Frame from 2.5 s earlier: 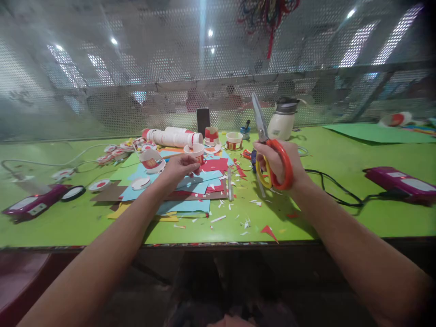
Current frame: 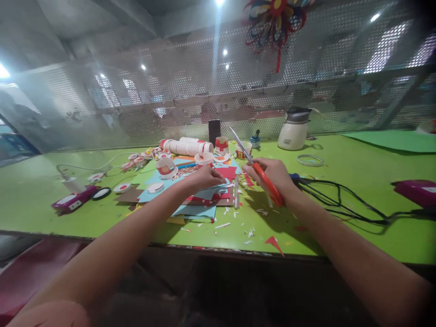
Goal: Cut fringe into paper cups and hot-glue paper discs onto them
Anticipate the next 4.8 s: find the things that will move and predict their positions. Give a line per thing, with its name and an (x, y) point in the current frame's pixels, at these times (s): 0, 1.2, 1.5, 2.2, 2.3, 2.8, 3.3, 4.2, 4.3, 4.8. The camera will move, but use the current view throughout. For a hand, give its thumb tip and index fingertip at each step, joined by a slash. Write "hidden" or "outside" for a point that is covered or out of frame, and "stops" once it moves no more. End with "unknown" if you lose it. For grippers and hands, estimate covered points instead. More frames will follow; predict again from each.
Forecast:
red and yellow scissors: (253, 163) (251, 164) (250, 162) (251, 163) (251, 164) (249, 166) (248, 165) (266, 156) (263, 158) (260, 158)
small red and white paper piece: hidden hidden hidden hidden hidden hidden (152, 183) (245, 174) (248, 172) (244, 168)
left hand: (225, 184)/(225, 184) (227, 178)/(226, 181) (225, 179)/(226, 181) (226, 178)/(223, 183) (222, 171)/(216, 177) (166, 172)/(159, 175) (162, 172)/(158, 178) (250, 173)/(247, 175) (251, 172)/(246, 176) (242, 165)/(241, 169)
right hand: (243, 170)/(246, 167) (243, 171)/(244, 168) (240, 169)/(238, 163) (240, 175)/(241, 169) (242, 174)/(242, 169) (240, 176)/(240, 170) (240, 176)/(240, 170) (253, 162)/(253, 154) (250, 164)/(251, 156) (246, 164)/(248, 156)

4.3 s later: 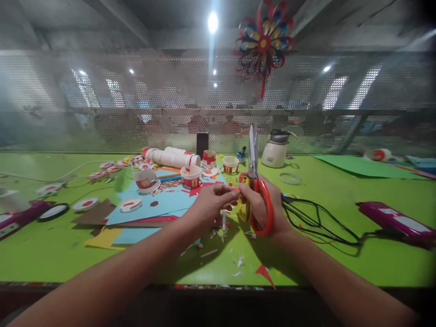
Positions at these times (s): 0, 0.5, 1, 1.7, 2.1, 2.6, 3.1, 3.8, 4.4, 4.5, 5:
red and yellow scissors: (253, 178) (251, 178) (245, 180) (234, 195) (231, 199) (235, 204) (236, 205) (237, 204) (238, 205) (238, 205) (240, 199)
small red and white paper piece: (238, 192) (234, 187) (226, 184) (198, 157) (199, 159) (202, 162) stops
left hand: (242, 192)/(236, 196) (233, 185)/(231, 188) (226, 180)/(223, 183) (197, 156)/(195, 157) (197, 156)/(196, 161) (203, 160)/(202, 163) stops
right hand: (241, 184)/(242, 175) (238, 184)/(239, 175) (232, 190)/(233, 179) (232, 196)/(226, 204) (228, 202)/(219, 202) (232, 209)/(224, 209) (232, 209)/(225, 208) (233, 212)/(224, 209) (234, 211)/(224, 209) (234, 212)/(224, 210) (235, 206)/(229, 204)

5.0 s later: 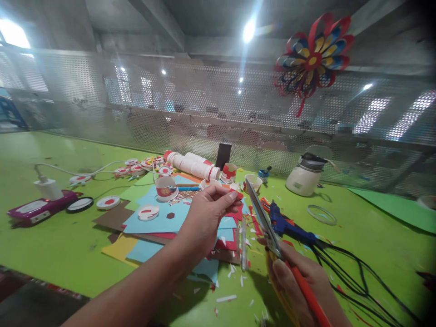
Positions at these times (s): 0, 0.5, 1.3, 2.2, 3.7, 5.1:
red and yellow scissors: (275, 247) (294, 230) (312, 237) (279, 253) stops
small red and white paper piece: (238, 196) (285, 253) (281, 242) (238, 196) stops
left hand: (241, 193)/(236, 197) (285, 257)/(291, 259) (286, 244)/(275, 249) (242, 197)/(236, 202) (242, 198)/(236, 205) (238, 197)/(233, 203)
right hand: (271, 257)/(258, 246) (287, 247)/(275, 236) (286, 247)/(291, 224) (274, 268)/(264, 249) (274, 271)/(264, 252) (276, 268)/(266, 256)

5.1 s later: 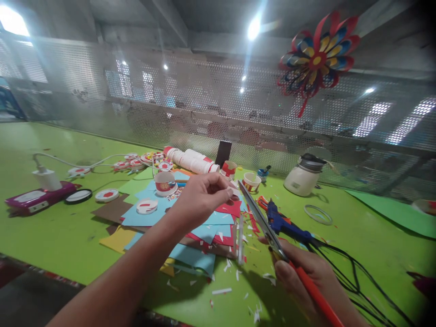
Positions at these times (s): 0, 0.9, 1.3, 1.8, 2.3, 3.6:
red and yellow scissors: (278, 250) hidden hidden (405, 277) (286, 199) (262, 241)
small red and white paper piece: (235, 193) hidden hidden (300, 280) (262, 201) (226, 173)

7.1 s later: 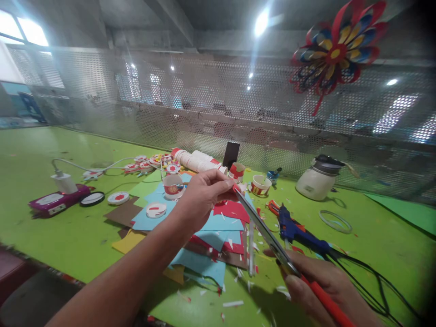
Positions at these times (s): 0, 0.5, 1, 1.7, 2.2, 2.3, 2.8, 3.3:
right hand: (281, 275)/(267, 267) (283, 277)/(265, 260) (281, 269)/(263, 259) (281, 273)/(263, 264) (281, 273)/(266, 270) (281, 274)/(264, 263) (279, 272)/(262, 254) (277, 273)/(262, 253)

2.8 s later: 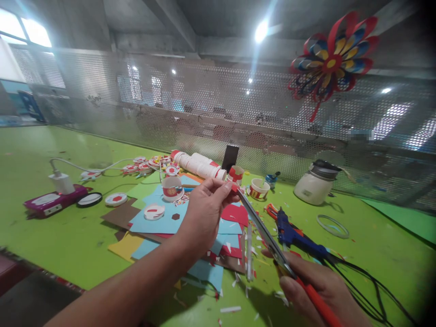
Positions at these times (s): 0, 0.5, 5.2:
right hand: (277, 276)/(260, 258) (275, 277)/(260, 257) (281, 282)/(263, 275)

